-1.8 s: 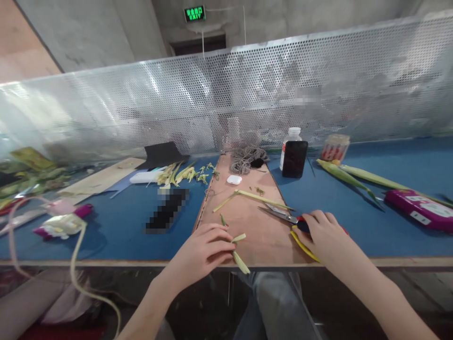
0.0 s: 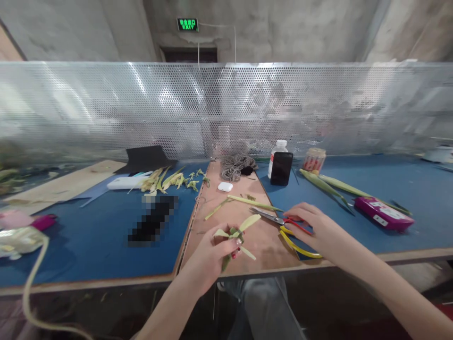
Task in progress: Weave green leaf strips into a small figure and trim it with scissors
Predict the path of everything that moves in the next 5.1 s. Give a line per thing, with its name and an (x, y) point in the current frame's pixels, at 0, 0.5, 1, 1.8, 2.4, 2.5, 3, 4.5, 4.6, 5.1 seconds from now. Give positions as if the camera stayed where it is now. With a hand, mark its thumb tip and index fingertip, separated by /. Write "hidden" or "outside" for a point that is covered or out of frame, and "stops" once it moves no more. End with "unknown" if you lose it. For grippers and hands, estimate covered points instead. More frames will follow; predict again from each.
woven green leaf figure: (236, 237) (251, 246) (254, 245) (249, 225) (245, 216) (243, 215) (264, 229) (267, 236) (269, 235) (272, 236)
red and yellow scissors: (289, 228) (289, 228) (289, 228) (289, 227) (292, 227) (296, 227) (294, 224) (330, 255) (331, 257) (324, 256)
left hand: (244, 238)/(239, 237) (259, 250)/(247, 234) (264, 248)/(250, 228) (257, 226)/(249, 223) (245, 215)/(243, 212) (244, 213)/(242, 210) (267, 230)/(263, 222) (278, 240)/(275, 234) (279, 240)/(275, 236) (281, 241)/(274, 238)
right hand: (289, 228)/(283, 224) (261, 239)/(259, 245) (265, 240)/(264, 244) (284, 227)/(282, 220) (312, 239)/(302, 232) (308, 239)/(303, 235) (277, 228)/(287, 223) (328, 265)/(328, 263) (324, 265)/(325, 264) (317, 262)/(317, 264)

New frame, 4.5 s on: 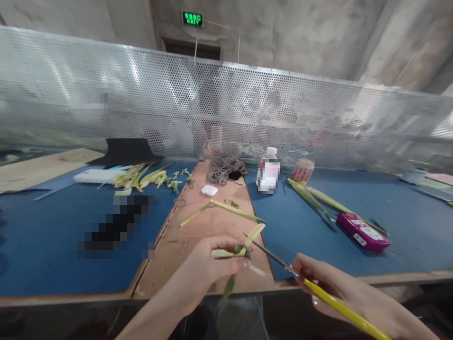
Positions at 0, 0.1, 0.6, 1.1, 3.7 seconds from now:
woven green leaf figure: (242, 252) (245, 252) (249, 253) (248, 253) (232, 243)
left hand: (252, 260)/(250, 252) (252, 260)/(250, 254) (255, 261)/(249, 257) (256, 261)/(248, 257) (238, 245)/(235, 247)
right hand: (303, 292)/(304, 288) (300, 293)/(301, 289) (292, 289)/(293, 289) (289, 288)/(292, 292) (299, 297)/(283, 289)

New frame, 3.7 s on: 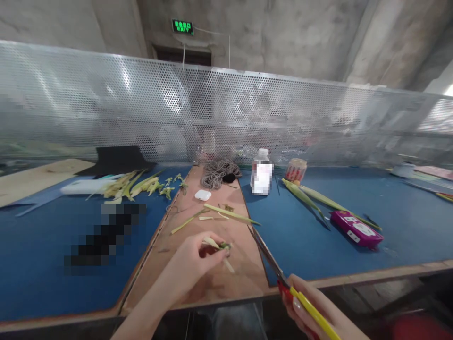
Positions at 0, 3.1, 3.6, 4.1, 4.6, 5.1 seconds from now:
woven green leaf figure: (224, 248) (209, 241) (209, 241) (203, 239) (163, 210) (154, 206)
red and yellow scissors: (290, 286) (289, 230) stops
long tapered leaf strip: (231, 214) (231, 214) (231, 214) (231, 214) (224, 209) (246, 196)
right hand: (291, 300)/(277, 293) (282, 224)/(284, 224) (288, 226)/(286, 225) (236, 228)/(227, 226) (238, 212)/(236, 213) (256, 210)/(257, 212)

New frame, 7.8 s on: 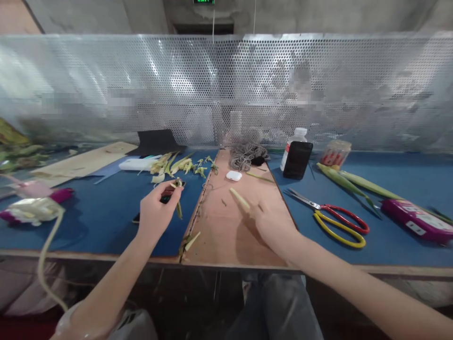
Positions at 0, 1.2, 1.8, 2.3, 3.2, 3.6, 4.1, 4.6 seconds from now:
woven green leaf figure: (177, 187) (177, 185) (174, 187) (176, 188) (210, 192) (237, 200) (244, 199) (247, 196)
long tapered leaf strip: hidden (218, 242) (210, 240) (208, 250) (241, 190) (244, 182) stops
left hand: (181, 187)/(180, 186) (178, 187)/(181, 186) (178, 185)/(181, 186) (179, 186)/(181, 186) (209, 196)/(211, 184) (237, 205)/(241, 194) (241, 199)/(242, 195) (248, 199)/(247, 194)

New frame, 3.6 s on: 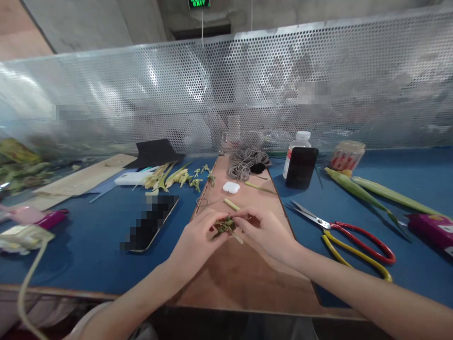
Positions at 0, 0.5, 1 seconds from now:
woven green leaf figure: (226, 226) (235, 224) (238, 220)
left hand: (228, 231)/(232, 217) (231, 225)/(233, 218) (239, 226)/(239, 216)

